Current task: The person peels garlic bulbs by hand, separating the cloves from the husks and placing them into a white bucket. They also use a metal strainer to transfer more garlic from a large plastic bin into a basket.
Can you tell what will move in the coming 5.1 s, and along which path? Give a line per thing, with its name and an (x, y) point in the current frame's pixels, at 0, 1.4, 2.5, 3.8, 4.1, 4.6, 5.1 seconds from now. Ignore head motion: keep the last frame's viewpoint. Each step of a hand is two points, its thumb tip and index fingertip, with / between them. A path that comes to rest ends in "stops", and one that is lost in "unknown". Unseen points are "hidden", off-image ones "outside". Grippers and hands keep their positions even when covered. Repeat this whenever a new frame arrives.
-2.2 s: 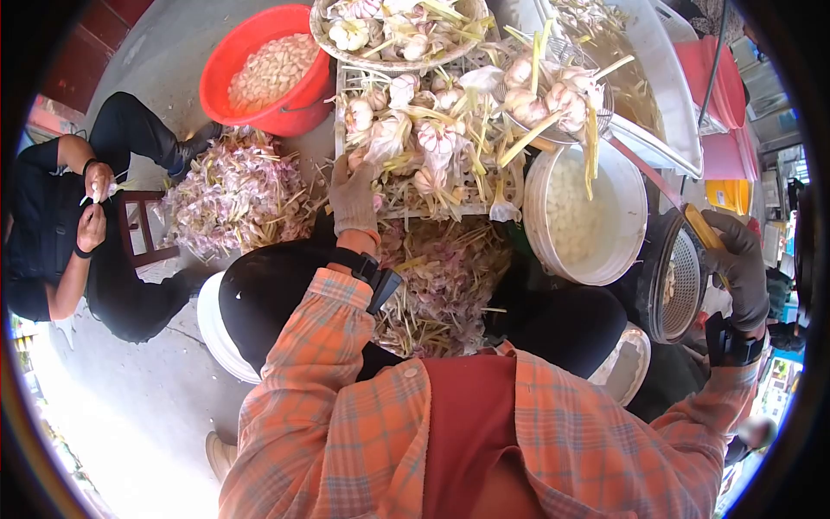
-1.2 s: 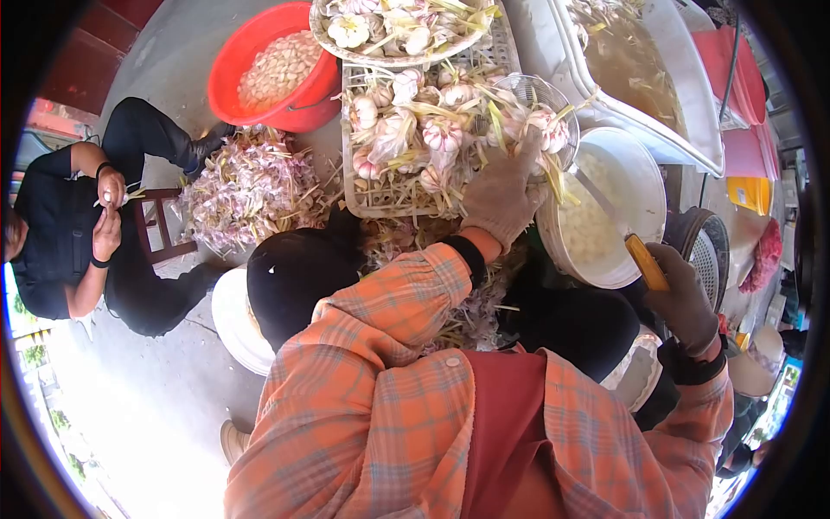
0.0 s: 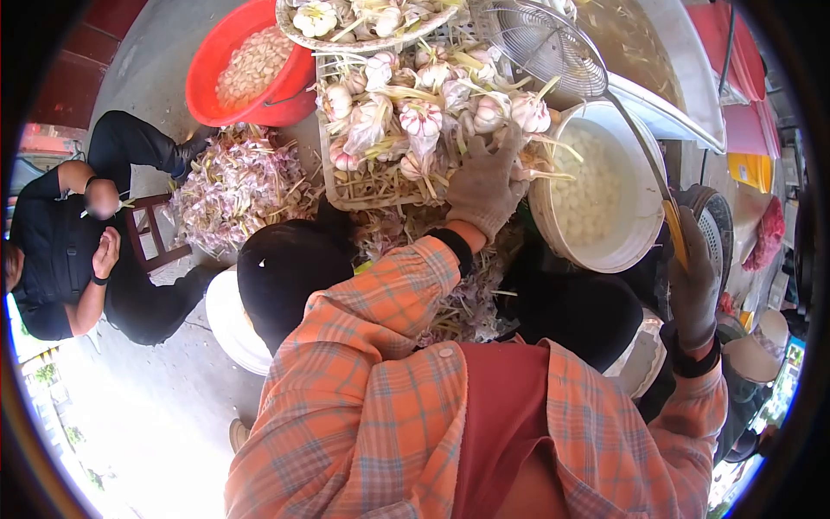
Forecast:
metal strainer with yellow handle: (607, 95) (609, 7) (628, 72) (613, 67) (603, 63) (606, 56) (632, 59)
scoop of garlic bulbs: hidden hidden (587, 47) (583, 38) (578, 24) (585, 18) (599, 20)
left hand: (522, 179)/(515, 129) (520, 173)/(523, 146) (515, 177)/(518, 138) (507, 167)/(499, 128) (507, 166)/(496, 129) (499, 165)/(487, 128) (495, 171)/(486, 130)
right hand: (686, 262)/(684, 211) (671, 74)/(659, 52) (685, 100)/(684, 98) (684, 92)/(678, 83) (653, 83)/(649, 72) (675, 105)/(671, 94) (690, 115)/(689, 103)

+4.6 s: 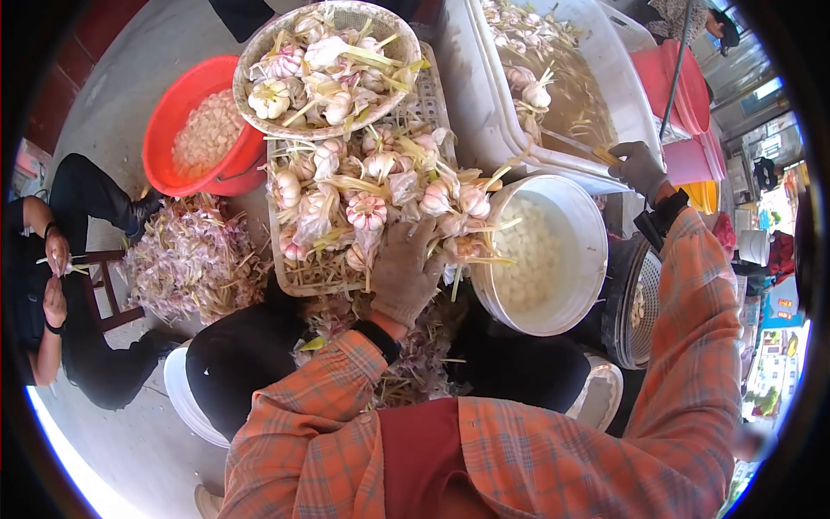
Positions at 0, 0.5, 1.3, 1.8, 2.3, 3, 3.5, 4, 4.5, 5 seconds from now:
metal strainer with yellow handle: (547, 131) (573, 132) (619, 126) (623, 137) (539, 181) (503, 168) (512, 139) (527, 100) (529, 113) (621, 95)
scoop of garlic bulbs: (529, 93) (543, 95) (583, 78) (566, 76) (467, 155) (398, 168) (405, 168) (405, 167) (395, 179) (403, 172)
left hand: (441, 257)/(429, 222) (438, 263)/(429, 225) (432, 278)/(420, 238) (433, 284)/(421, 245) (435, 274)/(376, 216) (447, 235)/(448, 184) (448, 234)/(436, 199) (440, 242)/(425, 219) (429, 253)/(420, 222) (428, 255)/(426, 227)
right hand: (614, 172)/(610, 160) (629, 179)/(628, 167) (696, 217)/(693, 196) (729, 263)/(724, 227) (691, 258)/(683, 209) (662, 257)/(648, 211) (662, 234)/(653, 188) (666, 221)/(662, 176) (657, 222)/(655, 182) (691, 219)/(688, 194)

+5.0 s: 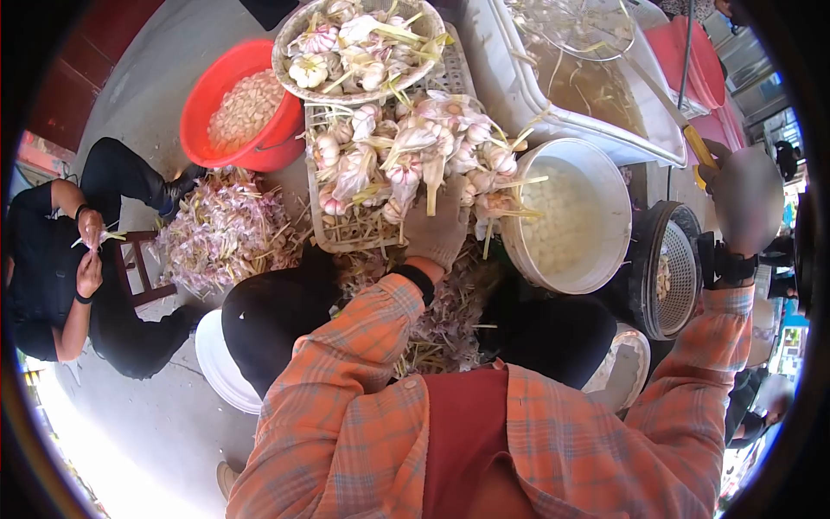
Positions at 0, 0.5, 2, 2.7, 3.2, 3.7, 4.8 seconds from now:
metal strainer with yellow handle: (626, 57) (661, 101) hidden (577, 102) (573, 99) (568, 91) (574, 111)
left hand: (460, 207)/(458, 179) (470, 230)/(457, 191) (458, 237)/(457, 213) (463, 246)/(461, 224) (464, 245)/(460, 224) (458, 249)/(456, 228) (464, 252)/(458, 233)
right hand: (704, 170)/(699, 146) (699, 134)/(699, 132) (627, 116)/(620, 106) (637, 120)/(626, 109) (619, 118)/(611, 108) (634, 116)/(630, 101) (632, 132)/(622, 117)

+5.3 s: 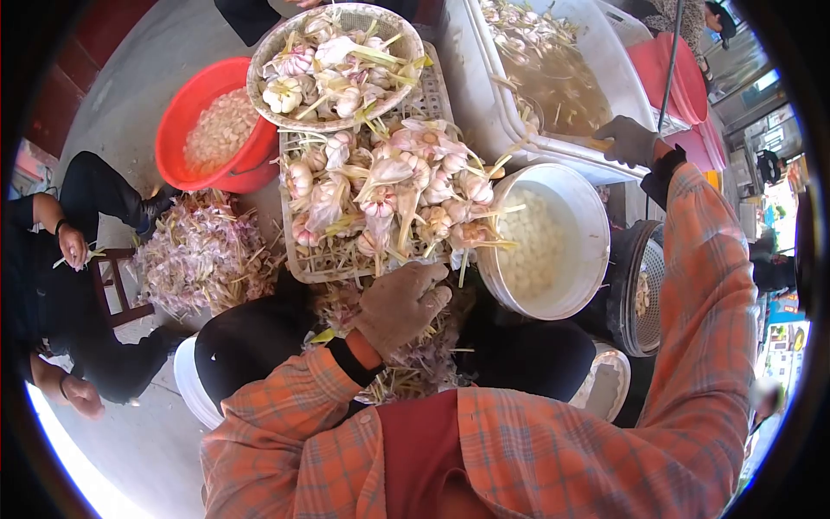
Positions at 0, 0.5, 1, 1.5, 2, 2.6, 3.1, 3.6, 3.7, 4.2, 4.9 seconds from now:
metal strainer with yellow handle: (551, 136) (549, 134) (587, 93) (565, 37) (500, 16) (539, 73) (576, 25) (571, 41) (569, 44) (564, 60) (552, 59)
left hand: (445, 294)/(440, 274) (447, 293)/(442, 272) (445, 291)/(442, 269) (370, 231)/(371, 209) (348, 206)/(349, 196) (343, 219)/(347, 206) (368, 217)/(372, 212) (372, 202)/(371, 199) (372, 205)/(370, 199) (364, 218)/(369, 212) (362, 215)/(367, 207)
right hand: (610, 157)/(600, 141) (598, 153)/(587, 133) (653, 144)/(648, 137) (589, 70)/(582, 50) (525, 46)/(519, 42) (581, 112)/(566, 85) (612, 73)/(606, 51) (565, 48)/(564, 47) (569, 61)/(566, 55) (620, 115)/(613, 101) (530, 30)/(527, 19)

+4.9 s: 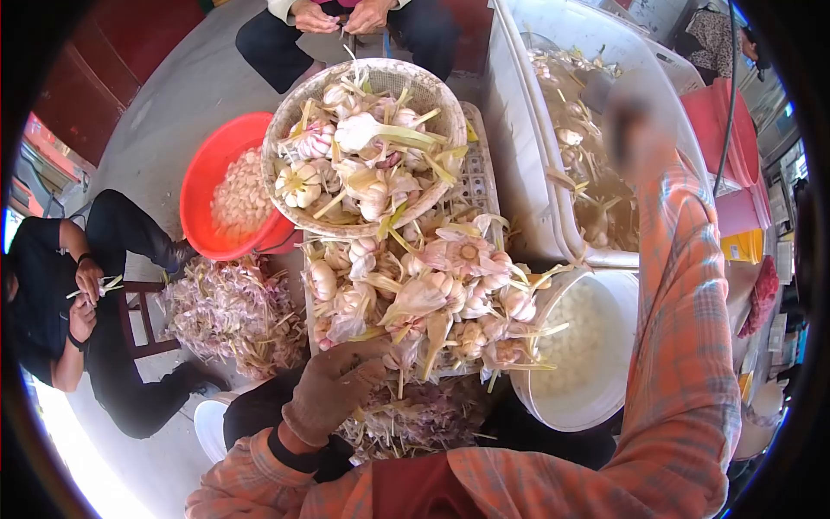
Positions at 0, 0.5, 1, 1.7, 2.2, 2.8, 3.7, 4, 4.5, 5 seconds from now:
metal strainer with yellow handle: (614, 135) (604, 135) (653, 195) (644, 95) (613, 104) (637, 163) (665, 184) (664, 204) (676, 140) (563, 66)
left hand: (380, 367)/(388, 349) (382, 379)/(387, 362) (383, 385)/(391, 367) (389, 349)/(392, 338) (391, 348)/(396, 336) (385, 376)/(393, 360) (381, 371)/(389, 357) (387, 379)/(394, 363) (377, 382)/(387, 367) (376, 367)/(384, 356)
right hand: (586, 91)/(582, 77) (642, 180)/(626, 154) (695, 262)/(687, 226) (658, 122)/(662, 113) (627, 133)/(628, 127) (663, 208)/(657, 185) (676, 196)/(675, 191) (681, 233)/(683, 235) (705, 193)/(705, 175) (575, 75)/(576, 66)

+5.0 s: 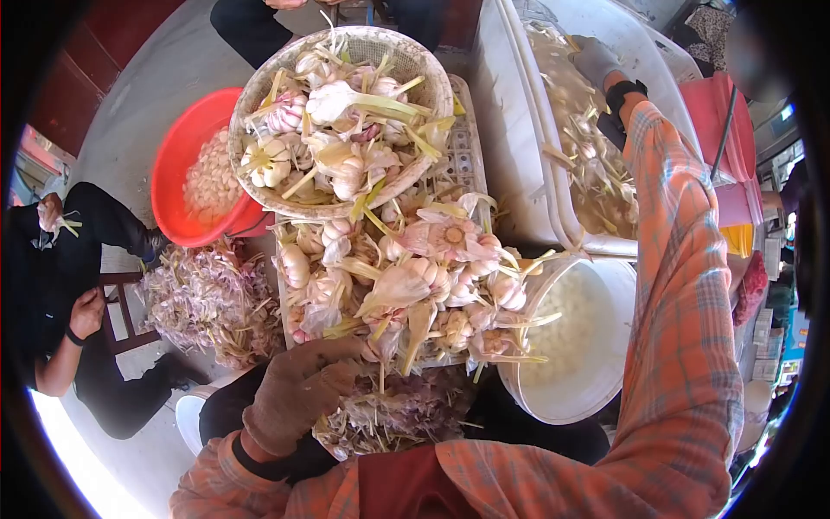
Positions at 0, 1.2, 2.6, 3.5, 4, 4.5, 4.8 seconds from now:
metal strainer with yellow handle: (560, 42) (638, 179) (706, 219) (679, 266) (625, 389) outside outside
small pink garlic bulb: hidden hidden hidden hidden (352, 437) (360, 471) (359, 481)
left hand: (351, 369)/(360, 354) (338, 416)/(347, 395) (353, 434)/(355, 426) (363, 427)/(368, 425) (328, 408)/(357, 413) (330, 442)/(367, 447) (348, 428)/(369, 436)
right hand: (572, 52)/(574, 42) (666, 228)/(656, 195) (733, 308)/(730, 279) (701, 321)/(710, 294) (633, 415)/(628, 397) outside (357, 502)/(356, 488)

